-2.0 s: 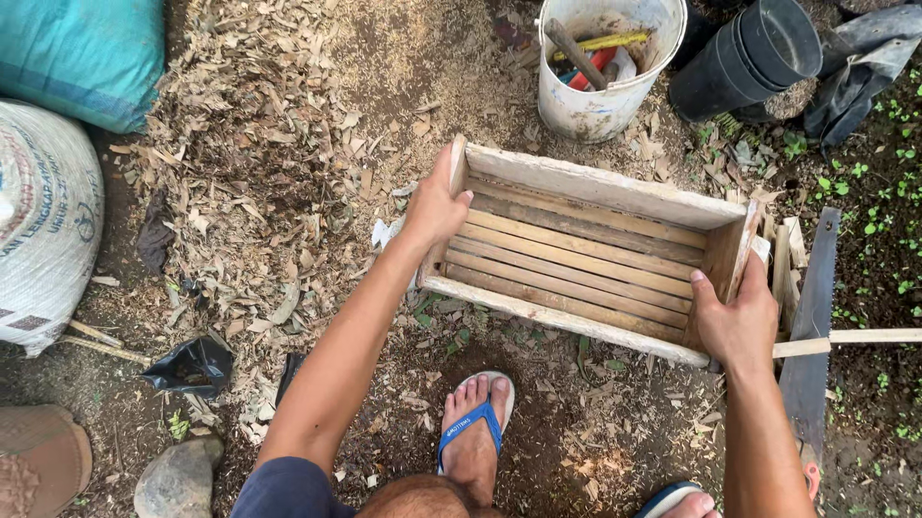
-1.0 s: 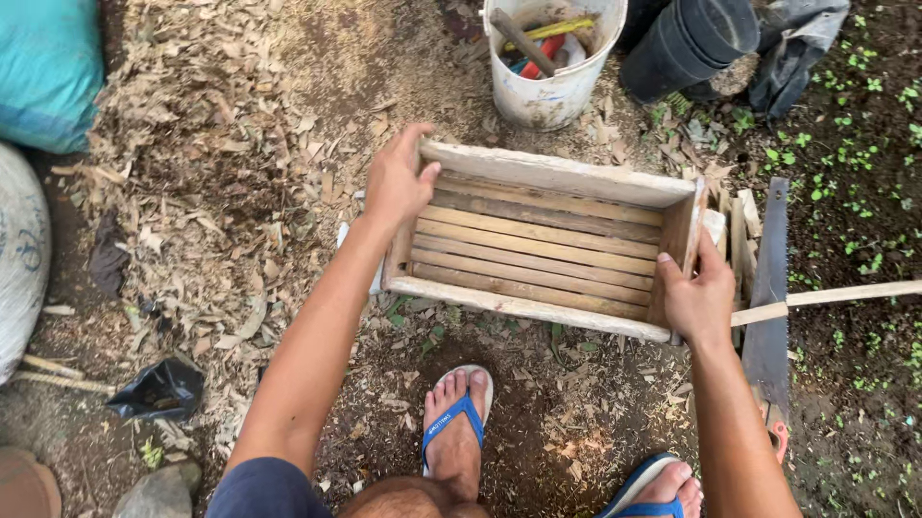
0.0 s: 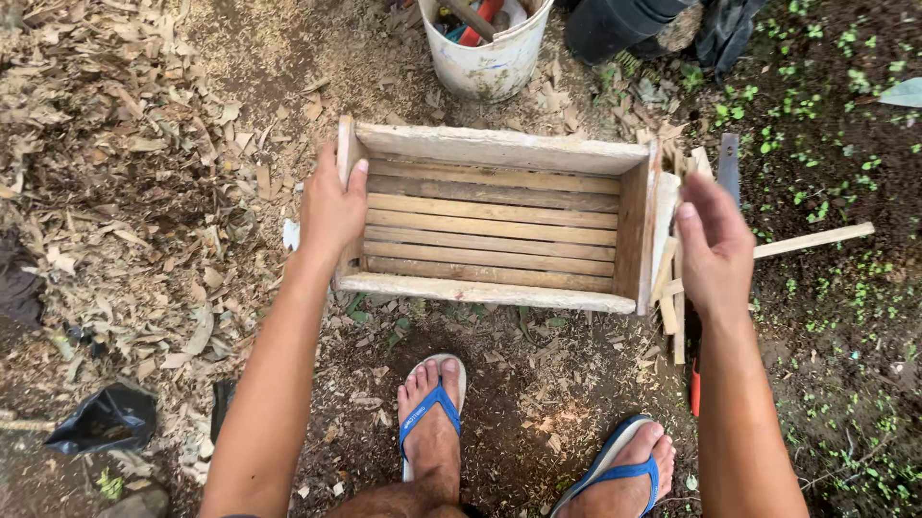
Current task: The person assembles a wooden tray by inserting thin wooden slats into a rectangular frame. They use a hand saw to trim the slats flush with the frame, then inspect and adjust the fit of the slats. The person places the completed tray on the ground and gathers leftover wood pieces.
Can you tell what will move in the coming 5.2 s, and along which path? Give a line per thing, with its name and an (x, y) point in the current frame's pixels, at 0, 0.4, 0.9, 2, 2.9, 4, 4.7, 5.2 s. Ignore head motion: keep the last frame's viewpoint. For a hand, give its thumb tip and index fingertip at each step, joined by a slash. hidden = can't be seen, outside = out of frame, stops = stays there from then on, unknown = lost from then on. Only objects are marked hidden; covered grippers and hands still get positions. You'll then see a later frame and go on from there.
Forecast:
wooden slatted tray: (494, 219) (501, 220) (510, 228) (488, 241) outside outside stops
hand saw with orange handle: (728, 180) (728, 180) (728, 180) (728, 180) (728, 180) (728, 180) (728, 180) (775, 306)
left hand: (364, 163)/(333, 137) (360, 165)/(341, 153) (335, 178)/(328, 167) (333, 256)/(319, 254) outside outside (544, 339)/(551, 298) (541, 375)/(535, 344)
right hand: (687, 210)/(695, 178) (627, 202)/(689, 162) (646, 222)/(651, 196) (626, 212)/(631, 166) (600, 232)/(594, 207) (688, 263)/(690, 226) (698, 364)/(702, 369) (681, 369)/(706, 375)

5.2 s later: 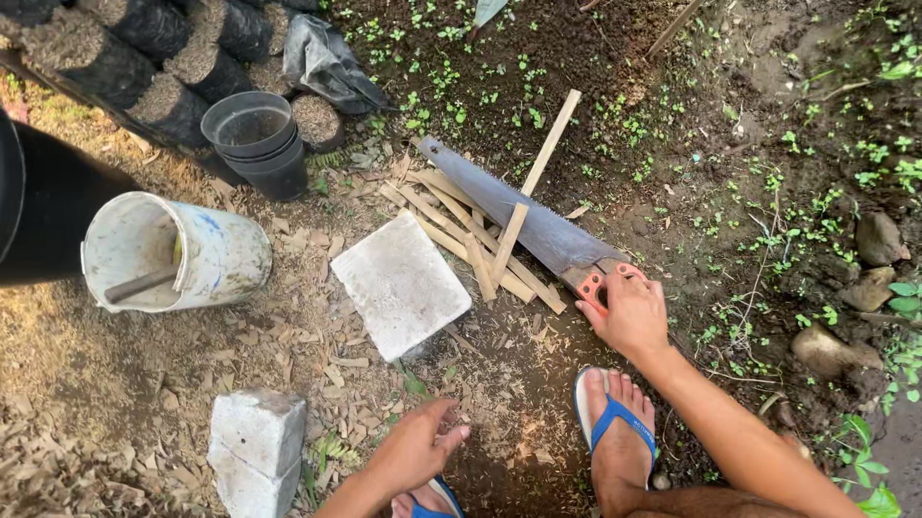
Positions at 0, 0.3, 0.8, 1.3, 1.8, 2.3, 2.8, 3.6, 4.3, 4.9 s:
hand saw with orange handle: (540, 230) (534, 228) (577, 191) (460, 336) (448, 339) (441, 348) (441, 353) (483, 330) (457, 316) (470, 309)
left hand: (467, 430)/(456, 402) (478, 435)/(468, 414) (483, 421)/(472, 404) (478, 305)/(422, 211) (297, 221)/(242, 202) (261, 211)/(275, 219) (266, 216)/(286, 223) (274, 251)/(277, 247) (236, 255)/(279, 275) (239, 274)/(255, 280)
right hand: (582, 303)/(605, 287) (589, 302)/(604, 300) (748, 245)/(727, 274) (629, 300)/(612, 322) (639, 309)/(638, 339) (641, 307)/(639, 335) (635, 315)/(631, 342) (641, 315)/(633, 342) (610, 361)/(617, 349) (589, 358)/(599, 348)

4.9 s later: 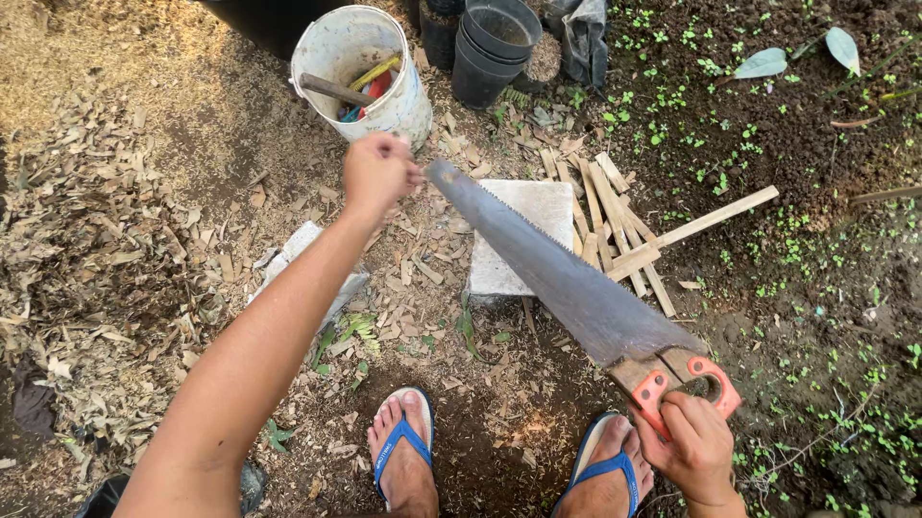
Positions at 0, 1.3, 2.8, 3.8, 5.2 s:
hand saw with orange handle: (591, 302) (507, 239) stops
bundle of leftover wooden slats: (608, 227) (608, 227) (613, 239) (612, 351) (616, 363)
left hand: (404, 142)/(409, 156) (451, 266)/(451, 271) (601, 369)/(608, 378) (635, 366)/(633, 367) (644, 372)/(636, 356)
right hand: (640, 412)/(660, 410) (622, 288)/(620, 268) (582, 266)/(610, 250) (637, 279)/(672, 262) (652, 303)/(652, 296)

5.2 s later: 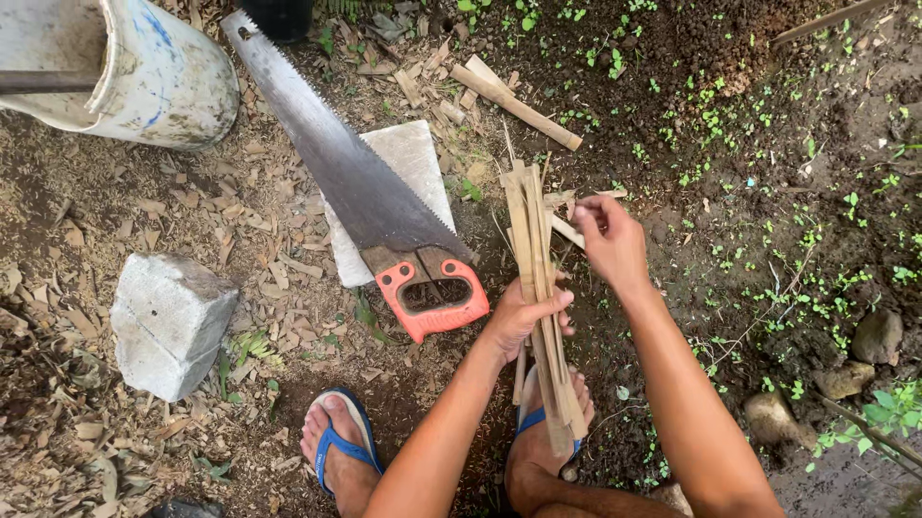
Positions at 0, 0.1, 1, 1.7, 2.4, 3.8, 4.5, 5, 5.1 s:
bundle of leftover wooden slats: (539, 295) (537, 295) (525, 318) (532, 317) (531, 313) (530, 307) (556, 253) (540, 265) (535, 269)
left hand: (568, 298)/(561, 279) (567, 307)/(556, 286) (552, 322)/(541, 303) (560, 321)/(546, 305) (559, 320)/(544, 301) (558, 311)/(545, 294) (530, 239)/(580, 243) (560, 277)/(560, 245) (555, 281)/(556, 251)
right hand: (567, 217)/(569, 206) (553, 220)/(567, 212) (522, 178)/(517, 158) (498, 83)/(506, 75) (468, 102)/(468, 84) (459, 79)/(463, 60) (570, 297)/(580, 258) (602, 283)/(596, 263) (630, 261)/(630, 238)

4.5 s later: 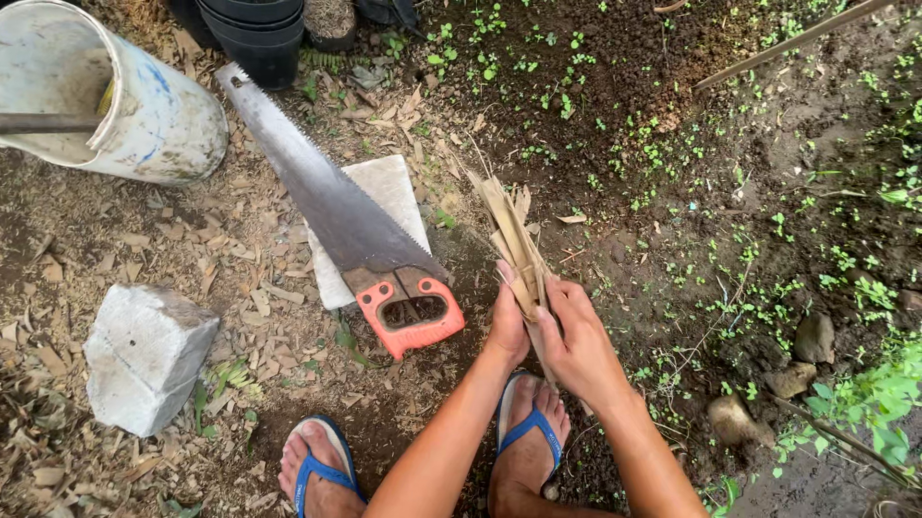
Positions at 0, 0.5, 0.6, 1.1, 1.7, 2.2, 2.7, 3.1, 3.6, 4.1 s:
bundle of leftover wooden slats: (523, 273) (510, 286) (503, 290) (504, 294) (310, 227) outside (150, 363) (82, 386) outside outside
left hand: (500, 264)/(546, 267) (528, 297)/(528, 269) (524, 301)/(524, 274) (516, 305)/(523, 281) (363, 275)/(361, 225) outside (112, 365)/(143, 317) (81, 398)/(87, 359) outside outside
right hand: (537, 312)/(544, 276) (565, 299)/(559, 281) (589, 278)/(587, 257) (529, 307)/(524, 279) (493, 206)/(511, 209) (478, 165)/(482, 164) (113, 355)/(107, 336) (101, 354)/(92, 320) outside outside

